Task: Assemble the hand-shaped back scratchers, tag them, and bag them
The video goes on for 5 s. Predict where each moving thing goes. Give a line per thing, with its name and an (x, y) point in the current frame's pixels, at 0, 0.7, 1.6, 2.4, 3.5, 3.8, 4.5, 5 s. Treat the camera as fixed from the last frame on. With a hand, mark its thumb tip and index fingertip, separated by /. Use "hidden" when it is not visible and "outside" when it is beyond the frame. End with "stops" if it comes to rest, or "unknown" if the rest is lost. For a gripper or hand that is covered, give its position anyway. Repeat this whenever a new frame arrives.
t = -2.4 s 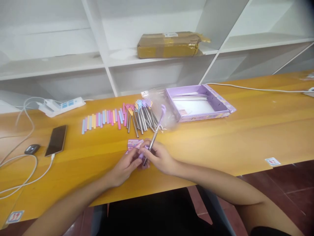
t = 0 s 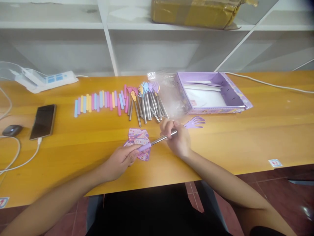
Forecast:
purple hand-shaped back scratcher: (168, 136) (164, 137) hidden hidden (200, 82) stops
blue hand-shaped telescopic back scratcher: hidden hidden hidden hidden hidden hidden (147, 103) (163, 97)
light blue handle sleeve: (76, 108) (76, 108) (76, 108) (76, 108) (76, 108) (73, 104) (66, 108) (78, 110)
left hand: (140, 151)/(139, 160) (140, 150)/(138, 160) (141, 154)/(140, 153) (142, 156)/(139, 155) (68, 108)/(67, 104) (74, 110)/(73, 106) (74, 111)/(72, 108) (86, 111)/(91, 111)
right hand: (176, 118)/(170, 137) (177, 115)/(175, 132) unknown

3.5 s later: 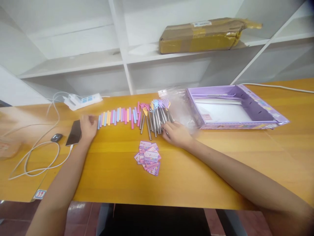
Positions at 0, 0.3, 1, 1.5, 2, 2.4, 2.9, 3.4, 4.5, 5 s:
blue hand-shaped telescopic back scratcher: hidden hidden (158, 118) (172, 113) (170, 139) (165, 141) (162, 143) (159, 143) (150, 144) (149, 150)
light blue handle sleeve: (99, 122) (98, 119) (94, 122) (103, 124) (133, 149) (135, 151) (132, 151) (133, 150) (128, 148) (131, 152)
left hand: (94, 121)/(94, 118) (98, 123)/(98, 119) (98, 123)/(97, 121) (107, 124)/(110, 124) (136, 149)/(139, 146) (138, 153)/(143, 149) (137, 152)/(143, 148) (138, 152)/(141, 147) (135, 149)/(131, 145) (139, 153)/(134, 150)
right hand: (164, 130)/(161, 130) (163, 130)/(157, 124) (156, 117)/(161, 121) (170, 109)/(168, 115) (178, 129)/(176, 135) (175, 132)/(169, 140) (173, 135)/(166, 144) (180, 131)/(171, 136) (165, 144)/(169, 139) (158, 155)/(163, 146)

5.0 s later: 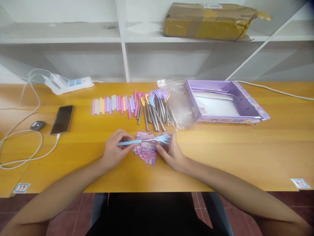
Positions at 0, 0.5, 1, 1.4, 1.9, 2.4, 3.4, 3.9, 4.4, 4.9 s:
blue hand-shaped telescopic back scratcher: (147, 140) (148, 140) (152, 143) (150, 150) (170, 137) (192, 145) (154, 153) (162, 165) (158, 171) (159, 165)
light blue handle sleeve: (130, 142) (132, 143) (138, 148) (139, 154) (136, 153) (109, 161) (57, 155) (144, 164) (138, 168) (139, 165)
left hand: (137, 143)/(132, 140) (139, 143)/(134, 141) (140, 151)/(143, 145) (143, 158)/(149, 151) (139, 156)/(148, 150) (102, 158)/(100, 147) (40, 149)/(49, 156) (135, 163)/(139, 165) (138, 165)/(143, 168) (137, 161)/(142, 166)
right hand: (157, 145)/(161, 137) (154, 147)/(160, 139) (166, 136)/(164, 128) (157, 141)/(152, 151) (202, 112)/(200, 121) (271, 116)/(284, 122) (246, 142)/(241, 144) (181, 160)/(171, 161) (172, 167)/(158, 172) (172, 159)/(161, 162)

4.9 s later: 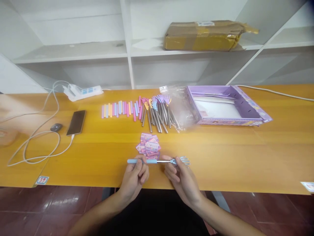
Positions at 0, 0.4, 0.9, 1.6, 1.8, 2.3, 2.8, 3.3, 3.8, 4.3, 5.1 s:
blue hand-shaped telescopic back scratcher: (161, 161) (167, 150) (172, 151) (162, 155) (158, 154) (157, 155) (156, 157) (153, 142) (169, 146) (171, 145) (159, 147)
light blue handle sleeve: (143, 161) (80, 147) (88, 150) (146, 157) (141, 153) (142, 154) (139, 156) (79, 145) (87, 145) (91, 147) (147, 158)
left hand: (141, 157)/(146, 163) (74, 144)/(77, 148) (77, 148)/(82, 148) (136, 156)/(139, 158) (136, 153)/(140, 156) (134, 149)/(138, 154) (138, 154)/(143, 156) (78, 140)/(79, 147) (78, 141)/(83, 144) (78, 145)/(83, 147) (149, 161)/(148, 165)
right hand: (173, 155)/(163, 159) (244, 142)/(248, 153) (246, 147)/(246, 150) (182, 147)/(175, 153) (174, 151)/(163, 155) (176, 151)/(165, 155) (174, 152)/(164, 156) (229, 133)/(225, 139) (249, 141)/(250, 139) (251, 137)/(256, 138) (172, 128)/(163, 127)

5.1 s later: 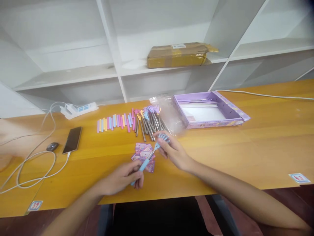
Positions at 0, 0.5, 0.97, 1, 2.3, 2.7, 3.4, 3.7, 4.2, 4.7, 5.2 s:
blue hand-shaped telescopic back scratcher: (152, 155) (130, 133) (130, 131) (130, 131) hidden (149, 146) (148, 147) (146, 150) (132, 143) (128, 145) (125, 144)
light blue handle sleeve: (141, 168) (130, 142) (130, 140) (130, 140) hidden hidden hidden (156, 153) (144, 148) (142, 151) (138, 149)
clear plastic bag: hidden (169, 116) (173, 113) (174, 105) (116, 135) (113, 134) (120, 137) (123, 141) (109, 136) (109, 137) (115, 138)
left hand: (143, 170)/(143, 175) (133, 145)/(134, 145) (133, 143)/(132, 137) (134, 143)/(131, 137) (123, 138)/(124, 140) (121, 137)/(121, 139) (127, 141)/(128, 142) (137, 150)/(136, 149) (114, 136)/(117, 139) (137, 148)/(139, 153) (134, 144)/(135, 151)
right hand: (159, 137)/(153, 136) (174, 119)/(179, 116) (182, 109)/(178, 108) (182, 109)/(178, 107) unknown

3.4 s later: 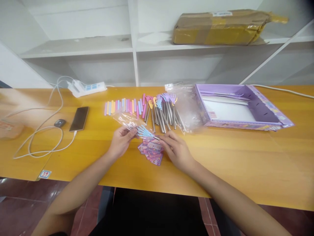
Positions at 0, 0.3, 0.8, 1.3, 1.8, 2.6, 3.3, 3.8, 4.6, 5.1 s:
blue hand-shaped telescopic back scratcher: (158, 138) (155, 141) (140, 131) (136, 133) (133, 131) (132, 129) (134, 125) (138, 128) (140, 132) (146, 134)
light blue handle sleeve: hidden (165, 146) (153, 139) (150, 141) (146, 139) (142, 140) (141, 135) (147, 141) (150, 147) (151, 152)
clear plastic bag: (129, 123) (131, 128) (116, 120) (116, 122) (122, 123) (130, 127) (134, 126) (138, 127) (139, 129) (146, 134)
left hand: (137, 129)/(136, 129) (146, 139)/(144, 138) (123, 121)/(125, 125) (146, 137)/(146, 143) (143, 133)/(142, 141) (152, 146)/(152, 150) (149, 143)/(150, 135) (155, 154)/(157, 144) (154, 156)/(156, 153) (153, 162)/(157, 159)
right hand: (161, 141)/(155, 138) (156, 144)/(155, 137) (157, 144)/(157, 149) (154, 148)/(149, 147) (157, 146)/(154, 143) (154, 151)/(152, 143) (158, 152)/(154, 153) (154, 150)/(154, 145) (155, 150)/(151, 140) (156, 152)/(152, 145)

